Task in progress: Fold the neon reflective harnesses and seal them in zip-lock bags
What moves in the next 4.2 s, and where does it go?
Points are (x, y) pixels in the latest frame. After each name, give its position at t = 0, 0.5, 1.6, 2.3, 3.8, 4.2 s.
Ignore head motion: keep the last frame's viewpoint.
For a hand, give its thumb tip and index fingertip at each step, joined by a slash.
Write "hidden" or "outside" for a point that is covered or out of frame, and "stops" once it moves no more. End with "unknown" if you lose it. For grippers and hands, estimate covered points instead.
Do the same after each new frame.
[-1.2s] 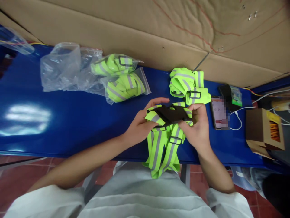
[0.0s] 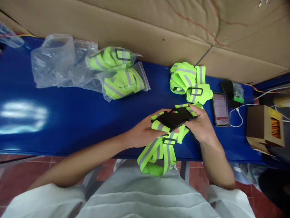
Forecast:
left hand: (175, 131)/(180, 119) (178, 137)/(178, 130) (179, 141)/(175, 134) (178, 150)/(181, 137) (182, 151)/(178, 143) (177, 144)/(173, 143)
right hand: (173, 120)/(180, 118) (172, 125)/(176, 113) (190, 108)/(190, 114) (197, 116)/(196, 103) (186, 100)/(181, 95) (175, 113)/(170, 113)

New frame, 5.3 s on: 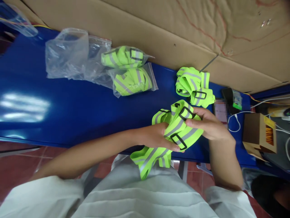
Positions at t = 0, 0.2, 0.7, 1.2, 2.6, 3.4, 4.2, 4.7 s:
neon reflective harness: (174, 130) (174, 129) (170, 126) (174, 123) (174, 123) (180, 120) (211, 119) (192, 124)
left hand: (182, 153)/(184, 148) (181, 145)/(183, 146) (180, 140)/(180, 140) (177, 136)/(174, 142) (176, 140)/(175, 134) (182, 138)/(180, 128) (162, 133)/(162, 127) (187, 136)/(183, 72)
right hand: (183, 123)/(176, 115) (176, 119)/(171, 106) (169, 131)/(168, 115) (185, 117)/(182, 121) (181, 121)/(180, 122) (193, 111)/(186, 113) (249, 101)/(229, 98) (208, 118)/(202, 118)

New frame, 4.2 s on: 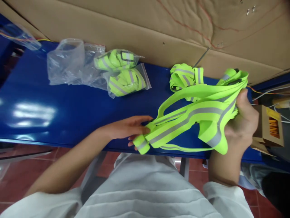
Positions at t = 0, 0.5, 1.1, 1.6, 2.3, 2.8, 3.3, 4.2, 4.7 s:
neon reflective harness: (202, 112) (182, 118) (173, 137) (168, 130) (176, 121) (174, 127) (169, 128) (162, 126) (164, 125)
left hand: (154, 129)/(156, 124) (168, 127)/(163, 66) (185, 140)/(184, 127) (177, 130)/(173, 129) (162, 130)/(161, 99) (188, 136)/(185, 125) (172, 144)/(170, 136) (168, 135)/(166, 134) (175, 134)/(175, 131)
right hand: (237, 90)/(219, 90) (196, 111)/(192, 111) (177, 118)/(180, 121) (181, 107)/(178, 112) (191, 106)/(186, 106) (178, 115)/(176, 111) (178, 115)/(173, 119) (158, 132)/(161, 111) (163, 121)/(167, 108)

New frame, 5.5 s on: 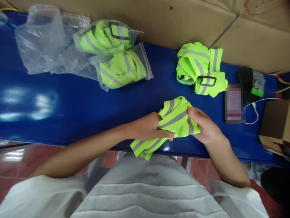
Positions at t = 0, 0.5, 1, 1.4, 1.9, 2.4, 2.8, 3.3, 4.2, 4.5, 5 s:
neon reflective harness: (173, 122) (172, 121) (172, 121) (170, 120) (172, 120) (171, 122) (176, 118) (172, 116) (171, 118) (166, 110) (169, 108)
left hand: (177, 138)/(174, 138) (177, 134)/(175, 134) (178, 142)/(177, 131) (177, 132)/(176, 129) (182, 136)/(181, 135) (177, 135)/(174, 136) (174, 136)/(173, 138) (175, 134)/(170, 135) (181, 142)/(183, 106) (178, 124)/(170, 96) (177, 118)/(168, 94)
right hand: (186, 109)/(172, 109) (184, 143)/(180, 100) (172, 125)/(177, 101) (165, 132)/(170, 106) (177, 117)/(174, 109) (171, 121)/(174, 111) (181, 112)/(176, 110) (170, 138)/(172, 101) (184, 122)/(172, 106) (184, 104)/(162, 102) (168, 120)/(167, 103)

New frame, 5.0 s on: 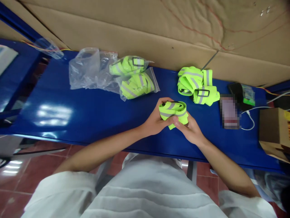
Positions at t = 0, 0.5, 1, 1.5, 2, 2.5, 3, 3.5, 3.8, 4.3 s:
neon reflective harness: (174, 113) (186, 107) (196, 106) (193, 105) (196, 102) (185, 113) (182, 119) (182, 124) (181, 122) (181, 125)
clear zip-lock bag: (84, 70) (86, 60) (145, 84) (162, 111) (162, 106) (155, 112) (156, 115) (157, 117) (152, 115) (153, 116)
left hand: (180, 119)/(172, 102) (104, 57)/(74, 42) (139, 99)/(137, 69) (175, 127)/(176, 93) (174, 117)/(178, 92) (174, 125)/(181, 98) (174, 128)/(185, 107) (172, 133)/(181, 108) (172, 131)/(181, 106) (171, 130)/(187, 111)
right hand: (173, 121)/(171, 110) (187, 115)/(181, 107) (198, 106)/(194, 108) (194, 104)/(190, 106) (197, 103)/(196, 105) (184, 115)/(184, 115) (181, 123)/(181, 121) (182, 128)/(182, 124) (179, 123)/(181, 116) (176, 123)/(177, 118)

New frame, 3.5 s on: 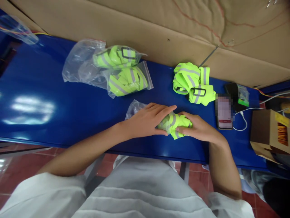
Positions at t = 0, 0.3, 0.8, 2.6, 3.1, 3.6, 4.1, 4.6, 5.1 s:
neon reflective harness: (176, 124) (175, 122) (174, 126) (160, 122) (162, 128) (165, 136) (158, 148) (164, 131) (164, 131)
clear zip-lock bag: (150, 117) (144, 114) (146, 115) (163, 123) (165, 125) (166, 132) (160, 146) (164, 129) (165, 128)
left hand: (165, 134)/(175, 108) (165, 132)/(175, 106) (164, 131)/(181, 111) (174, 142)/(186, 100) (135, 108)/(179, 93) (175, 122)/(177, 112) (175, 133)/(178, 118) (170, 109)/(171, 103) (170, 110)/(165, 114)
right hand: (176, 129)/(176, 124) (173, 124)/(175, 116) (169, 124)/(170, 118) (175, 154)/(175, 136) (173, 125)/(174, 119) (181, 131)/(181, 110) (173, 149)/(160, 122) (180, 115)/(180, 111) (182, 109)/(181, 112)

